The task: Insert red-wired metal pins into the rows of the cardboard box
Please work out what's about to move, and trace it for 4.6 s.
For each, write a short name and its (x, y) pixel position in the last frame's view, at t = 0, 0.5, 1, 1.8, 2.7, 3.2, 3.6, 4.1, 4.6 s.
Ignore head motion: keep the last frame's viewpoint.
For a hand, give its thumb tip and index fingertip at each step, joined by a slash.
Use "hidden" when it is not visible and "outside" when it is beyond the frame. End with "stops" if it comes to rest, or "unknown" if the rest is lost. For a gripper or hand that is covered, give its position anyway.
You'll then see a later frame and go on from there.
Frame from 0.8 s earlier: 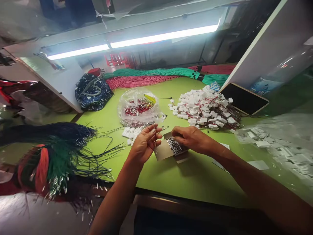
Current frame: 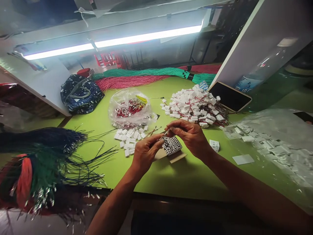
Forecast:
short red wire with metal terminals: (157, 138) (155, 140) (157, 142) (158, 148) (160, 151) (160, 148) (155, 150) (160, 153) (161, 150)
small cylindrical metal pin: (165, 133) (163, 135) (165, 138) (165, 144) (171, 146) (172, 141) (169, 138) (172, 138) (169, 140)
left hand: (164, 142)/(166, 137) (160, 140)/(164, 137) (163, 143)/(166, 141) (165, 149)/(168, 150) (164, 154)/(169, 150) (166, 150)/(168, 146) (167, 145)/(168, 142) (167, 149)/(167, 147) (168, 145)/(165, 151)
right hand: (170, 128)/(167, 128) (169, 134)/(164, 135) (171, 139)/(167, 142) (168, 146)/(167, 149) (174, 146)/(172, 147) (175, 143)/(176, 144) (172, 137)/(173, 140) (172, 138)/(174, 141) (168, 141)/(171, 143)

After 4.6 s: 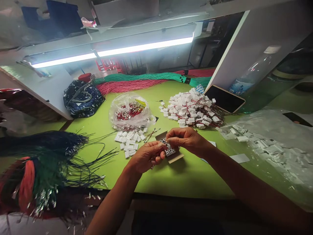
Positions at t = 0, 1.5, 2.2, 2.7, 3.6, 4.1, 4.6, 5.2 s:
short red wire with metal terminals: (159, 150) (164, 143) (164, 142) (163, 145) (166, 125) (161, 130) hidden hidden
short red wire with metal terminals: hidden hidden hidden hidden (153, 145) (159, 157) (157, 155) (152, 153)
small cylindrical metal pin: (166, 140) (170, 135) (168, 136) (165, 141) (179, 118) (167, 131) (161, 141) (156, 138)
left hand: (165, 145)/(163, 151) (165, 143)/(166, 138) (166, 144)/(167, 142) (167, 151)/(165, 151) (165, 143)/(164, 133) (162, 141)/(164, 133) (161, 140)/(156, 142) (154, 136)/(151, 135)
right hand: (166, 141)/(168, 143) (171, 132)/(174, 132) (168, 131)/(171, 133) (165, 138)/(168, 139) (182, 115)/(185, 118) (167, 132)/(168, 133) (161, 143)/(158, 145) (161, 142)/(159, 141)

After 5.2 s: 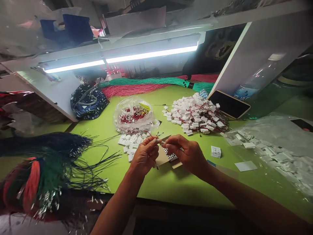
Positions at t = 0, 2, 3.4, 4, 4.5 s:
short red wire with metal terminals: (156, 157) (166, 157) (154, 156) (158, 135) hidden
small cylindrical metal pin: (161, 142) (164, 142) (164, 143) (175, 129) hidden
left hand: (159, 140)/(156, 139) (167, 144)/(160, 142) (162, 142)/(161, 143) (151, 143)/(154, 136) (155, 138)/(152, 142)
right hand: (165, 146)/(164, 145) (166, 146)/(166, 146) (168, 144)/(166, 147) (177, 129)/(174, 129) (172, 145)/(173, 147)

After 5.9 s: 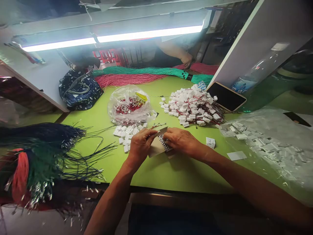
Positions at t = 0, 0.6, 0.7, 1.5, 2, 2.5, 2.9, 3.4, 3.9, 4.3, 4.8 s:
left hand: (155, 135)/(159, 133) (155, 140)/(159, 140) (155, 140)/(159, 139) (155, 139)/(158, 137) (149, 139)/(158, 139) unknown
right hand: (167, 139)/(167, 141) (166, 140)/(168, 143) (165, 139)/(167, 141) (165, 139)/(165, 140) (165, 141)/(165, 142) (163, 140)/(164, 141) (163, 138)/(163, 140) (170, 131)/(168, 133) (166, 137)/(165, 139) stops

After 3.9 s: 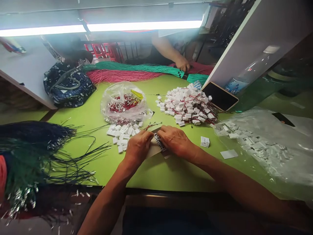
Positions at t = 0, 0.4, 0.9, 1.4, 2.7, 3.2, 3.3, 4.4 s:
small cylindrical metal pin: hidden hidden hidden (160, 129) (159, 136) (159, 137) (158, 137) hidden
left hand: (150, 136)/(153, 137) (150, 136)/(153, 137) (151, 136)/(154, 138) (152, 136)/(156, 134) (156, 139)/(156, 141) (155, 140)/(156, 140) (155, 140)/(157, 140) (144, 127)/(146, 124)
right hand: (162, 136)/(161, 138) (161, 137)/(160, 139) (161, 136)/(162, 138) (164, 128)/(162, 128) (163, 136)/(160, 139) (162, 136)/(159, 139) (161, 137)/(159, 139) (163, 140)/(164, 142)

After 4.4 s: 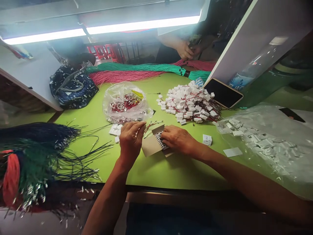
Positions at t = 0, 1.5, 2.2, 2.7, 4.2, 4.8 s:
small cylindrical metal pin: hidden hidden (161, 138) (158, 147) (153, 132) (154, 135)
short red wire with metal terminals: hidden (122, 102) (139, 145) (142, 142) (146, 133) (146, 137)
left hand: (144, 126)/(146, 123) (124, 101)/(121, 102) (143, 138)/(142, 134) (139, 131)/(133, 132) (149, 132)/(149, 132) (153, 136)/(152, 136)
right hand: (164, 139)/(165, 141) (164, 137)/(163, 141) (165, 139)/(161, 138) (160, 146)/(158, 147) (157, 132)/(155, 133) (155, 134)/(156, 137)

